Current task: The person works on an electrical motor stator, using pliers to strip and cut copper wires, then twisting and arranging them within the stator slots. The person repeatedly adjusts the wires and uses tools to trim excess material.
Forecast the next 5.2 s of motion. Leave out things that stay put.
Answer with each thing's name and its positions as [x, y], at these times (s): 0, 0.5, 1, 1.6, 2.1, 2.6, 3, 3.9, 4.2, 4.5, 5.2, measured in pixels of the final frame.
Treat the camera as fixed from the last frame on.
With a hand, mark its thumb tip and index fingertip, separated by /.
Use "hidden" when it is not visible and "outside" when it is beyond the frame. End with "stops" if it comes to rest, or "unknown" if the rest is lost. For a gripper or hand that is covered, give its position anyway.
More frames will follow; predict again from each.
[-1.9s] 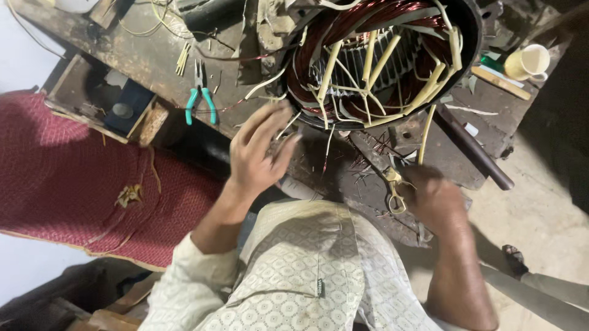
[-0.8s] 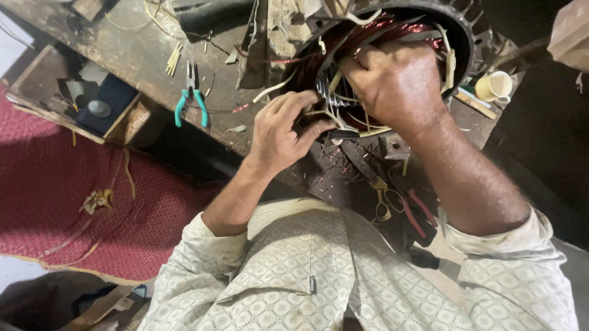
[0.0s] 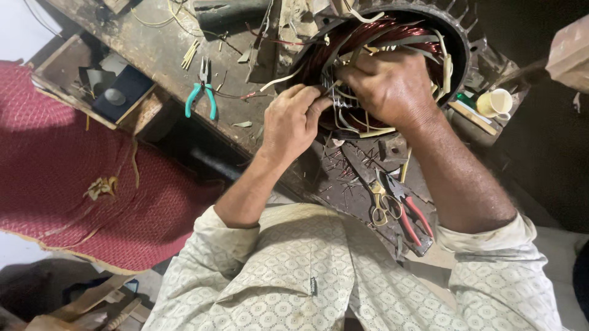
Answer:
yellow sleeved wire lead: hidden hidden [337, 79] [337, 79] [338, 81] [340, 82] [341, 81] [335, 82] [331, 76] [330, 74] [329, 69]
left hand: [329, 99]/[320, 94] [322, 100]/[316, 100] [324, 100]/[314, 107] [324, 107]/[317, 72] [325, 108]/[320, 71] [324, 124]/[314, 73] [324, 115]/[324, 72] [307, 102]/[308, 78] [305, 99]/[303, 92] [303, 97]/[303, 88] [306, 90]/[304, 82]
right hand: [354, 83]/[344, 76] [356, 79]/[357, 82] [363, 88]/[360, 85] [366, 84]/[358, 57] [362, 92]/[352, 58] [348, 94]/[352, 66] [348, 98]/[364, 50] [368, 79]/[358, 61] [357, 62]/[356, 51] [355, 72]/[364, 72] [313, 115]/[319, 96]

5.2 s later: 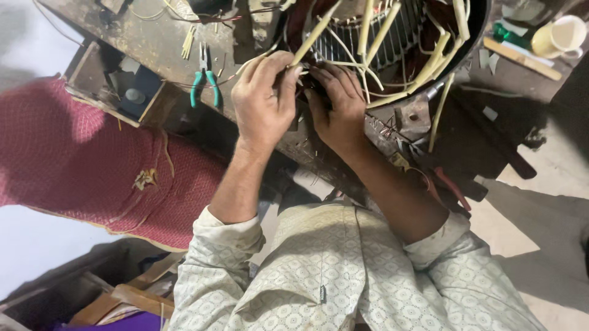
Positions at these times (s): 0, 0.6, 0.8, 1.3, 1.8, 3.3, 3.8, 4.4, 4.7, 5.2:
yellow sleeved wire lead: [315, 35] [327, 21] [326, 23] [320, 28] [324, 16] [335, 2] [324, 11] [322, 6] [316, 20] [322, 16]
left hand: [293, 66]/[287, 56] [303, 51]/[297, 44] [302, 55]/[297, 48] [295, 59]/[292, 52] [297, 50]/[294, 40] [291, 53]/[314, 22] [290, 46]/[302, 22] [291, 52]/[296, 36] [299, 63]/[296, 33] [380, 96]/[335, 30]
right hand: [312, 92]/[314, 68] [331, 93]/[333, 74] [331, 96]/[332, 74] [314, 99]/[317, 69] [312, 118]/[313, 97] [358, 1]/outside [352, 11]/[350, 2] [355, 11]/[361, 6] [406, 9]/outside [374, 39]/[358, 16]

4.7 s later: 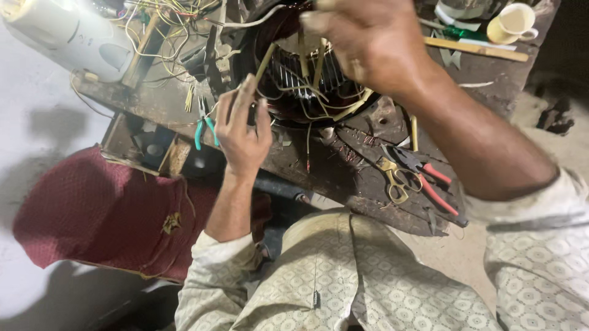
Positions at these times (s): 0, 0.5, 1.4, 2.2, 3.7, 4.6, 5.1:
yellow sleeved wire lead: [303, 55] hidden hidden [307, 63] [307, 61] [308, 60] [311, 74]
left hand: [266, 97]/[256, 76] [333, 109]/[286, 68] [307, 88]/[294, 81] [306, 86]/[294, 72] [302, 75]/[296, 72] [302, 78]/[297, 71] [307, 82]/[302, 72]
right hand: [325, 42]/[312, 32] [318, 67]/[300, 54] [305, 52]/[298, 44] [319, 51]/[309, 42] [318, 53]/[310, 46] [330, 57]/[313, 50] [323, 64]/[308, 57]

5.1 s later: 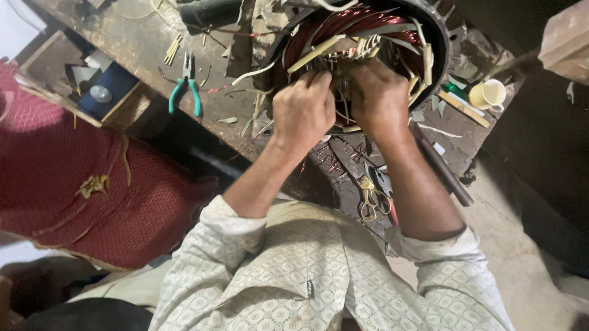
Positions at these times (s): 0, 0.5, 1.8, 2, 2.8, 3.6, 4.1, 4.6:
yellow sleeved wire lead: [315, 53] [315, 53] [314, 58] [313, 55] [342, 46] [352, 42] [343, 45] [344, 44]
yellow sleeved wire lead: [339, 79] [340, 66] hidden hidden [365, 42] [372, 41] [368, 44] [366, 42]
yellow sleeved wire lead: hidden hidden [323, 95] [328, 85] [355, 79] stops
left hand: [328, 85]/[327, 72] [323, 95]/[325, 75] [291, 112]/[288, 89] [307, 103]/[294, 75] [302, 49]/[329, 42] [332, 42]/[367, 40] [327, 52]/[353, 47] [323, 51]/[350, 46]
right hand: [356, 75]/[346, 62] [349, 55]/[344, 58] [337, 89]/[329, 83] [337, 80]/[340, 72] [351, 47]/[393, 28] [376, 46]/[431, 6] [373, 58]/[450, 11] [360, 59]/[429, 2]

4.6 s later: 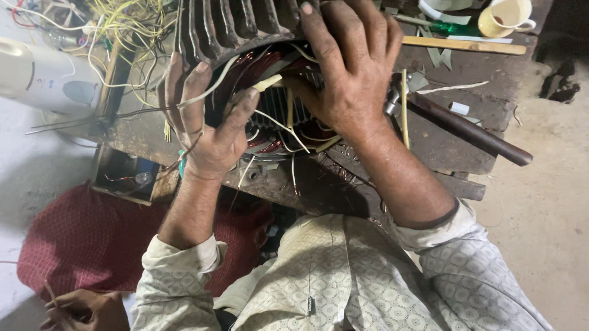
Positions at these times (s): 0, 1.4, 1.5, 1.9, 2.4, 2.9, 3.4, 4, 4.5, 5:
yellow sleeved wire lead: [258, 88] [231, 114] stops
yellow sleeved wire lead: [270, 82] [259, 88] stops
yellow sleeved wire lead: [290, 108] hidden hidden hidden [303, 100] [298, 112] [300, 105] stops
left hand: [249, 98]/[260, 91] [301, 133]/[287, 97] [310, 132]/[292, 97] [309, 141]/[293, 114] [302, 137]/[287, 118] [286, 127]/[285, 120] [286, 120]/[284, 119] [293, 120]/[292, 116] [290, 115]/[288, 114] [290, 123]/[290, 122]
right hand: [292, 83]/[309, 12] [309, 95]/[309, 90] [308, 84]/[309, 78] [313, 108]/[298, 94] [328, 104]/[302, 88] [321, 114]/[300, 102] [322, 109]/[302, 90] [316, 102]/[302, 91] [317, 106]/[299, 94] [309, 110]/[298, 98]

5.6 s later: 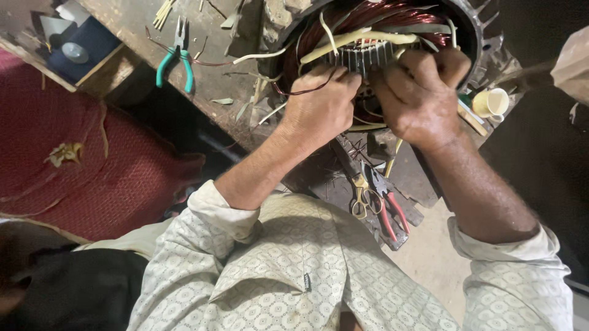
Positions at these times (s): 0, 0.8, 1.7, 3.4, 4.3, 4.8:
yellow sleeved wire lead: [331, 46] [331, 46] [331, 46] [376, 32] [349, 38] [334, 41]
yellow sleeved wire lead: [388, 37] [388, 37] [388, 37] [404, 42] [396, 37] [391, 35]
yellow sleeved wire lead: [366, 80] [359, 83] [383, 55] [411, 47] [409, 40] [408, 37]
left hand: [348, 99]/[341, 99] [319, 88]/[361, 43] [346, 64]/[327, 6] [365, 20]/outside unknown
right hand: [384, 98]/[380, 77] [384, 75]/[384, 69] [395, 71]/[412, 61] [411, 48]/[432, 54] [423, 60]/[425, 63] [413, 118]/[413, 112]

